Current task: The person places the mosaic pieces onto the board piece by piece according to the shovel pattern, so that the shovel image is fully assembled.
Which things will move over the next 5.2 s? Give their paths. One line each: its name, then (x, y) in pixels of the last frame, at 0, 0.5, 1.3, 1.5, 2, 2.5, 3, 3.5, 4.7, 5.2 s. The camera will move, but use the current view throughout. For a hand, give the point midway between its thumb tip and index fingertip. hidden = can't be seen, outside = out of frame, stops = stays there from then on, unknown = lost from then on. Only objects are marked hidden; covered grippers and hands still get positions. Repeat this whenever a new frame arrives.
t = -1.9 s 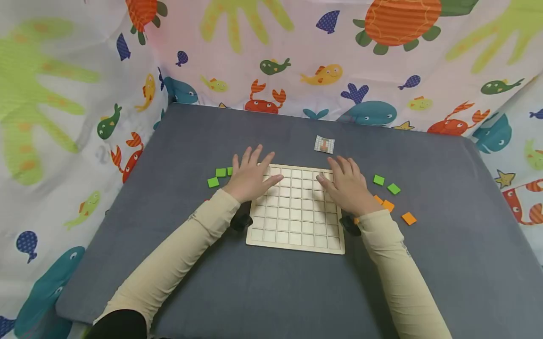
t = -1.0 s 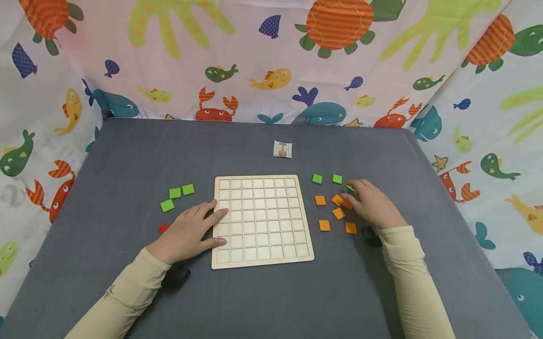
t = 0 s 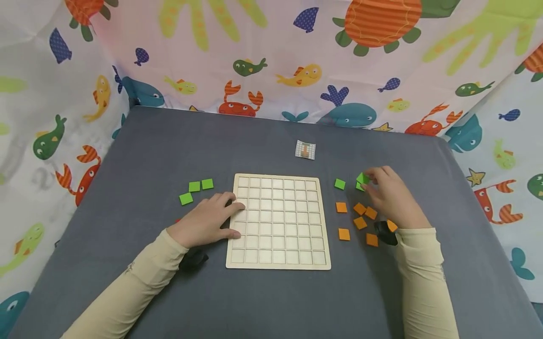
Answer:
green square tile: (362, 177) (286, 175) (265, 182) stops
right hand: (364, 182) (290, 178) (269, 187) (268, 186) (267, 186) (274, 183) (323, 165) (348, 174) (359, 187) (354, 180)

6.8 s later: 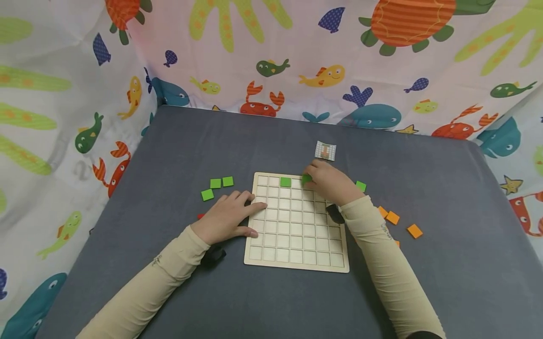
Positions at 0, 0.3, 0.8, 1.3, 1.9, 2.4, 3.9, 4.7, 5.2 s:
green square tile: (306, 178) (301, 180) (296, 182) stops
green square tile: (361, 186) (361, 186) (361, 186) (361, 186) (361, 186) hidden (361, 185) (357, 182) (347, 179)
right hand: (305, 183) (299, 184) (296, 186) (296, 186) (295, 186) (321, 175) (361, 187) (358, 185) (349, 182)

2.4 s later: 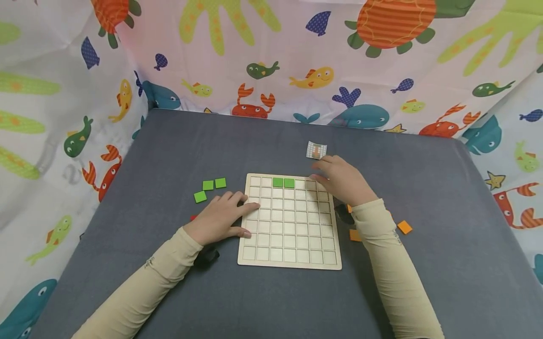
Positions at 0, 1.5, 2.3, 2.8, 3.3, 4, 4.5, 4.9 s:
green square tile: hidden (351, 183) (347, 181) (338, 178) (326, 179) (306, 183) (300, 184) (300, 184)
right hand: (313, 174) (352, 186) (349, 183) (339, 181) (328, 182) (308, 185) (302, 186) (301, 187)

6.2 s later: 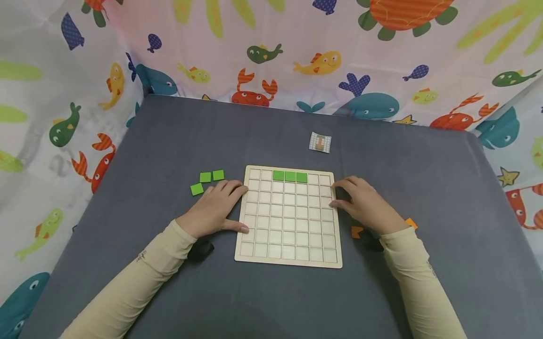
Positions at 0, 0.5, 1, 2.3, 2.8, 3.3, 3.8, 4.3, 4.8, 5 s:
orange square tile: (377, 207) (377, 207) (375, 205) (347, 188) (315, 182) (295, 187) (291, 187) stops
right hand: (334, 195) (362, 196) (374, 208) (347, 191) (315, 186) (296, 191) (291, 190) (290, 191) (289, 191) (296, 190)

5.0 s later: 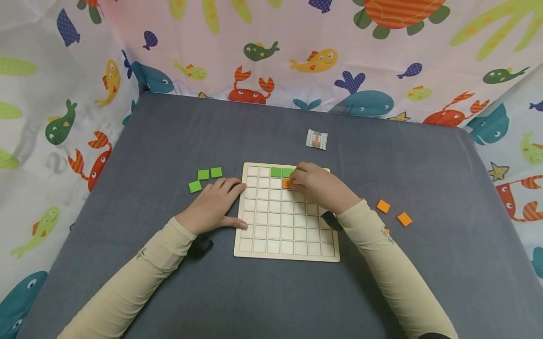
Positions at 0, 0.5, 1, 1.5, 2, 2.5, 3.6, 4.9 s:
orange square tile: (405, 218) (405, 219) (405, 219) (405, 219) (404, 218) (395, 212) (315, 191) (286, 196)
right hand: (294, 186) (343, 199) (383, 215) (400, 222) (401, 219) (392, 213) (315, 195) (287, 200)

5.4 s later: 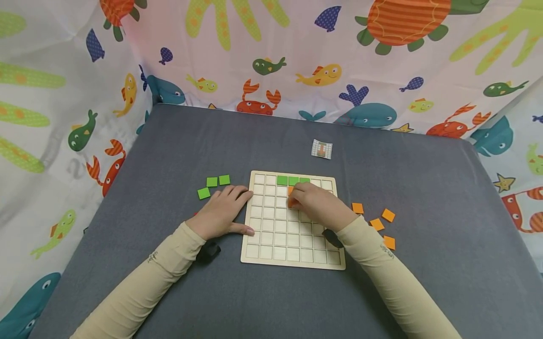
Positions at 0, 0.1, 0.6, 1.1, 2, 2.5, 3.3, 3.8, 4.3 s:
orange square tile: (388, 215) (388, 215) (388, 215) (388, 215) (388, 214) (376, 209) (315, 211) (296, 214) (294, 213)
right hand: (293, 206) (295, 206) (342, 203) (384, 210) (387, 217) (373, 212) (317, 215) (298, 217) (294, 217)

